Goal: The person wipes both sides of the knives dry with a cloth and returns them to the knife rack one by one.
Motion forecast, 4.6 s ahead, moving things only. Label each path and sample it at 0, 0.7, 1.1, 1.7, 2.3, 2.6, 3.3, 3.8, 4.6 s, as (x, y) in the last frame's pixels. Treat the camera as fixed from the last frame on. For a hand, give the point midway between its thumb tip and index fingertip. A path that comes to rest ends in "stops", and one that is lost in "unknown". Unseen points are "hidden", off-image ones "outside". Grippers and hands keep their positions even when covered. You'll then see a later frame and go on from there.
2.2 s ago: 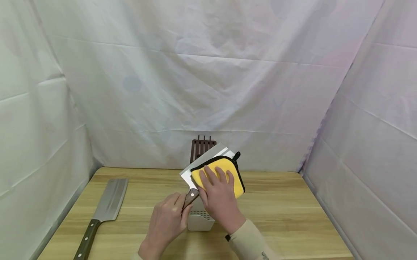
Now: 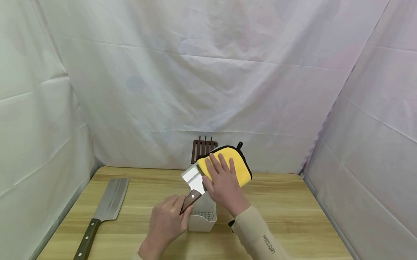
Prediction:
yellow cloth with black trim: (225, 167) (225, 168) (226, 169) (212, 178) (212, 177) (213, 176) (221, 170) (216, 172) (224, 170)
right hand: (205, 169) (209, 170) (211, 171) (193, 186) (189, 189) (190, 189) (199, 175) (191, 179) (200, 165)

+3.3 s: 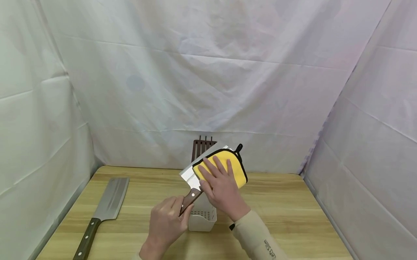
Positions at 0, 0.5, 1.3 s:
right hand: (199, 174) (191, 178) (200, 165)

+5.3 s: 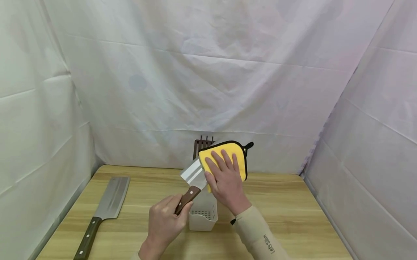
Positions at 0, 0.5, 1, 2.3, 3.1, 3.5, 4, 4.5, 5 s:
yellow cloth with black trim: (223, 165) (218, 168) (212, 175) (224, 168) (218, 170) (216, 172) (216, 172) (222, 165) (216, 163)
right hand: (206, 167) (198, 176) (190, 185) (204, 171) (197, 178) (195, 183) (196, 183) (205, 170) (202, 169)

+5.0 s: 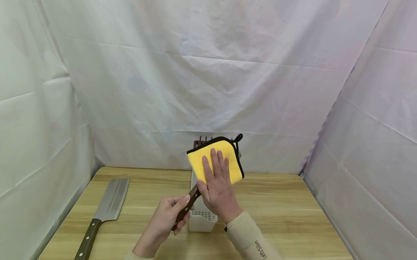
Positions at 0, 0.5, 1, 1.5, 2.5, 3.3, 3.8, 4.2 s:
cleaver with brown wooden handle: (205, 183) (201, 182) (200, 181) (198, 179) (197, 179) stops
yellow cloth with black trim: (216, 163) (208, 168) (207, 167) (210, 161) (210, 161) (215, 156) (212, 163) (217, 158)
right hand: (201, 169) (193, 179) (193, 177) (197, 167) (196, 163) (202, 158) (200, 167) (206, 159)

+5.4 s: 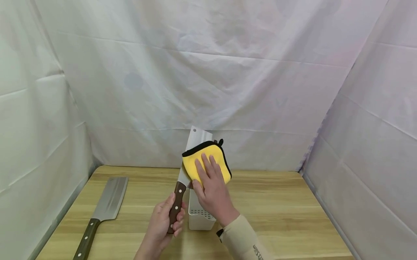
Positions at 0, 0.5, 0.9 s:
yellow cloth with black trim: (207, 164) (203, 168) (201, 172)
right hand: (195, 171) (190, 180) (188, 185)

